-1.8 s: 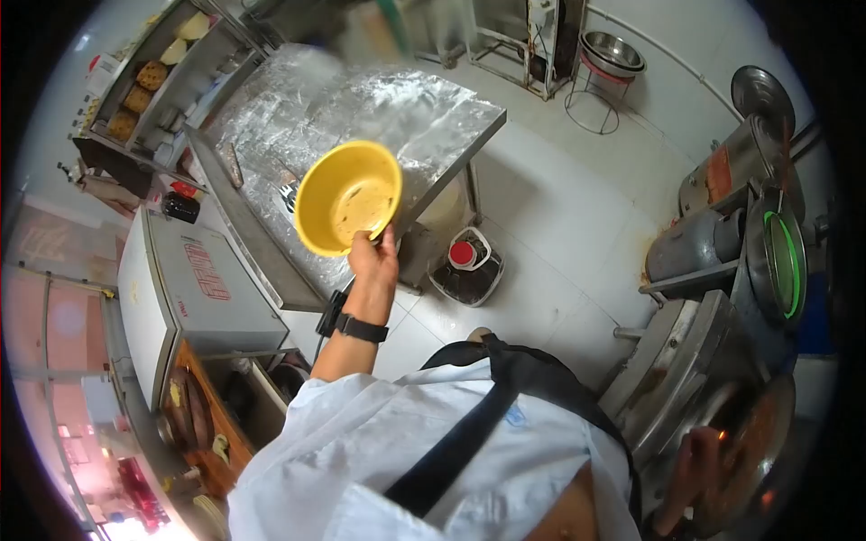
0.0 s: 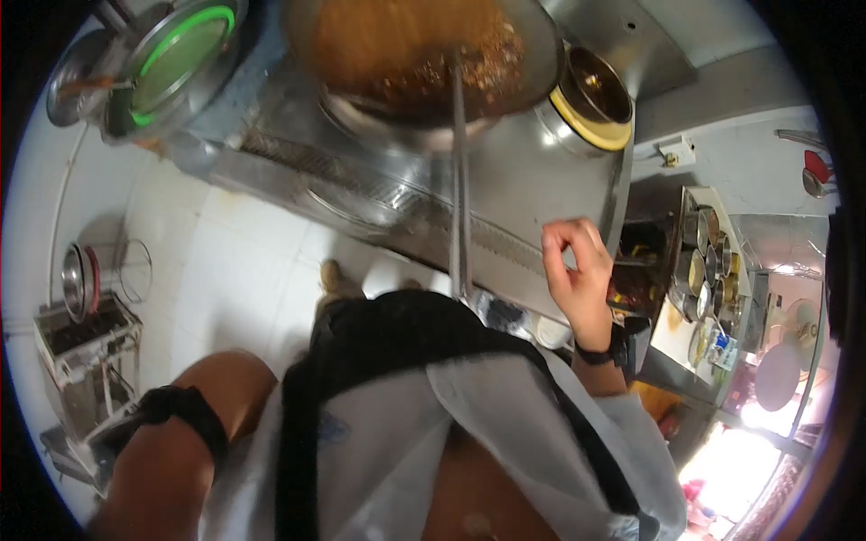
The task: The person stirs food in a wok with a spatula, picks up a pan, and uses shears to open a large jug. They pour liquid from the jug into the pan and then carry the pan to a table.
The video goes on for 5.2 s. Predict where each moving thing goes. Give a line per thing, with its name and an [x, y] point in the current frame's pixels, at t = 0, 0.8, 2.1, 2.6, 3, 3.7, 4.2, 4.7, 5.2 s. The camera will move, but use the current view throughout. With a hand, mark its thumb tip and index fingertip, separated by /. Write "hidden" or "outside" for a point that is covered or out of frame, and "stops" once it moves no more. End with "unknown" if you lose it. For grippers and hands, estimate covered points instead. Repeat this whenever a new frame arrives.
long-handled metal ladle: [460, 169] [488, 105] [480, 44] [533, 29] [585, 88] [464, 60] [530, 64] [516, 87] [426, 57]
right hand: [548, 231]/[548, 228] [493, 176]/[506, 154] [499, 71]/[497, 70] [601, 100]/[597, 76] [648, 128]/[635, 101] [466, 67]/[473, 71] [563, 101]/[562, 91] [545, 110]/[541, 113] [418, 56]/[420, 64]

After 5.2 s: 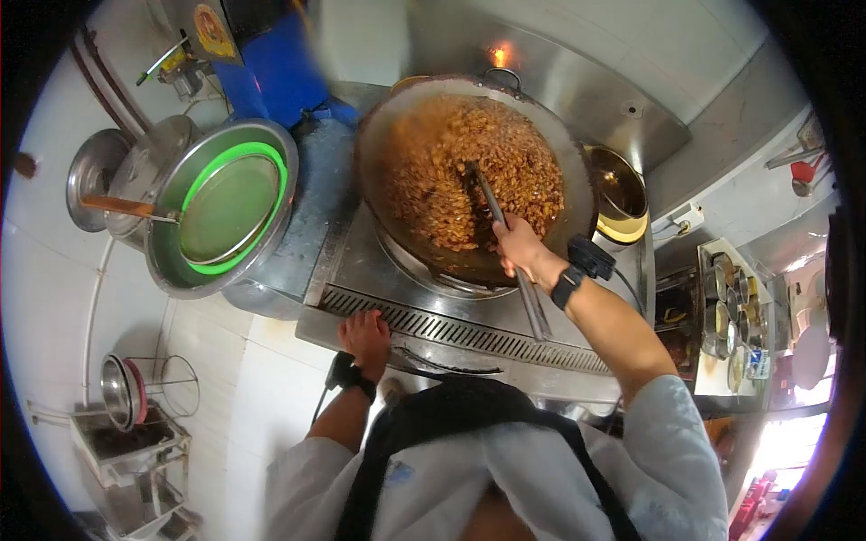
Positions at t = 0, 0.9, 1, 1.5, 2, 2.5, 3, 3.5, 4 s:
long-handled metal ladle: [498, 220] [623, 260] [625, 273] [515, 224] [512, 225] [536, 243] [582, 164] [497, 132] [544, 201]
right hand: [495, 225]/[494, 229] [676, 300]/[668, 289] [669, 304]/[656, 281] [529, 241]/[532, 233] [535, 260]/[530, 236] [569, 274]/[556, 246] [588, 192]/[594, 194] [524, 155]/[523, 152] [602, 221]/[601, 212]

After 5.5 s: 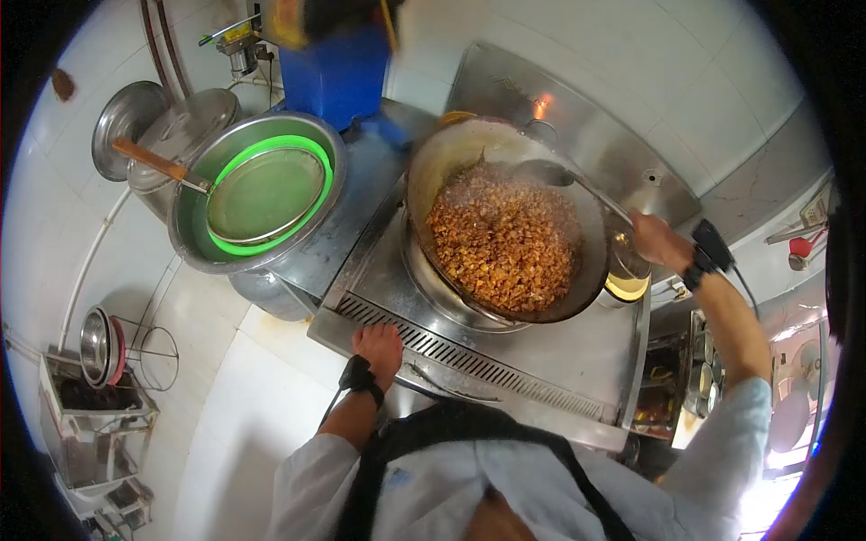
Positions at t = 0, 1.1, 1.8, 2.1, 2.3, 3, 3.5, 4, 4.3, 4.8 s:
long-handled metal ladle: [605, 200] [552, 221] [583, 201] [543, 183] [544, 204] [542, 205] [533, 238] [534, 204] [546, 203] [619, 228]
right hand: [633, 235]/[635, 224] [595, 246]/[591, 233] [613, 230]/[612, 223] [561, 213]/[561, 205] [572, 242]/[569, 238] [558, 240]/[555, 236] [550, 267]/[555, 266] [535, 234]/[539, 234] [554, 225]/[556, 222] [630, 262]/[631, 258]

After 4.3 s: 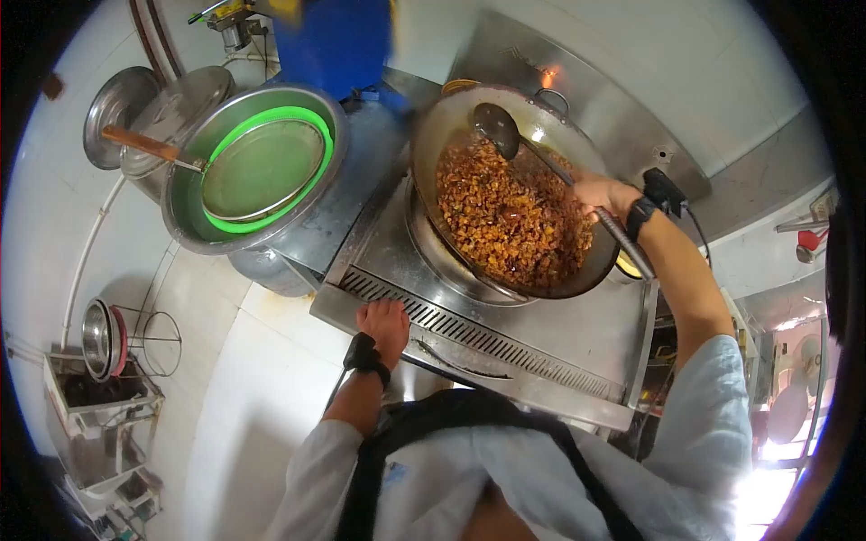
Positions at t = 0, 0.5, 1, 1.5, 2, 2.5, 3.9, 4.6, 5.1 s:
long-handled metal ladle: [560, 174] [635, 203] [591, 239] [599, 217] [654, 301] [576, 265] [616, 285] [622, 295] [617, 346]
right hand: [568, 198]/[570, 194] [645, 239]/[646, 236] [596, 258]/[602, 254] [620, 248]/[613, 229] [693, 352]/[696, 334] [590, 295]/[594, 282] [657, 326]/[646, 292] [634, 325]/[633, 309] [599, 437]/[608, 426]

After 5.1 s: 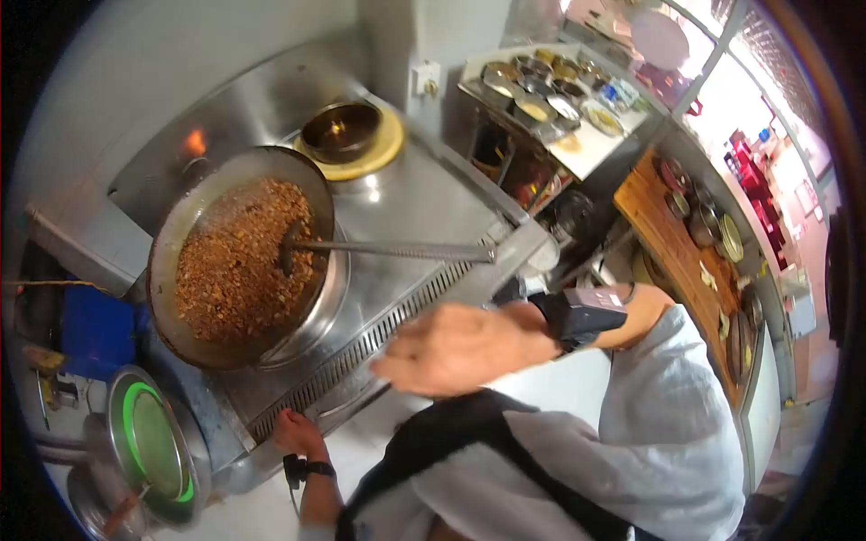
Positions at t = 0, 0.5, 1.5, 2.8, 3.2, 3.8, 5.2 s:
left hand: [290, 416]/[290, 414] [364, 459]/[363, 458] [440, 458]/[439, 459] [447, 422]/[446, 423] [451, 386]/[450, 383] [486, 362]/[483, 362] [564, 211]/[562, 211]
right hand: [409, 374]/[405, 356] [485, 359]/[482, 360] [531, 333]/[531, 333] [548, 338]/[546, 337] [573, 365]/[571, 367] [580, 400]/[576, 402] [666, 242]/[666, 234]

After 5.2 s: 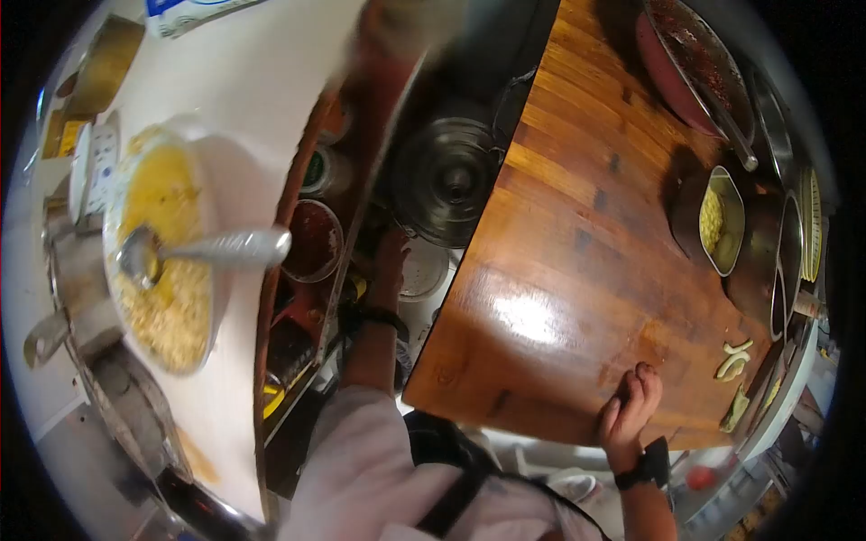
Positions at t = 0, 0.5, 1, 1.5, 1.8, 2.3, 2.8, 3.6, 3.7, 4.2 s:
small steel pan with handle: hidden hidden hidden hidden hidden hidden [383, 233] [385, 231] [389, 252] [420, 405]
left hand: [396, 238]/[397, 228] [396, 208]/[389, 198] [394, 205]/[390, 205] [403, 191]/[394, 190] [394, 195]/[387, 193] [375, 203]/[380, 198] [352, 225]/[357, 217] [386, 320]/[393, 323] [383, 347]/[391, 352] [383, 477]/[388, 480]
right hand: [623, 394]/[631, 375] [619, 402]/[629, 380] [619, 402]/[629, 383] [619, 397]/[630, 381] [619, 404]/[630, 385] [620, 400]/[629, 383] [620, 401]/[630, 381] [623, 397]/[633, 374] [623, 397]/[634, 376] [589, 489]/[605, 485]

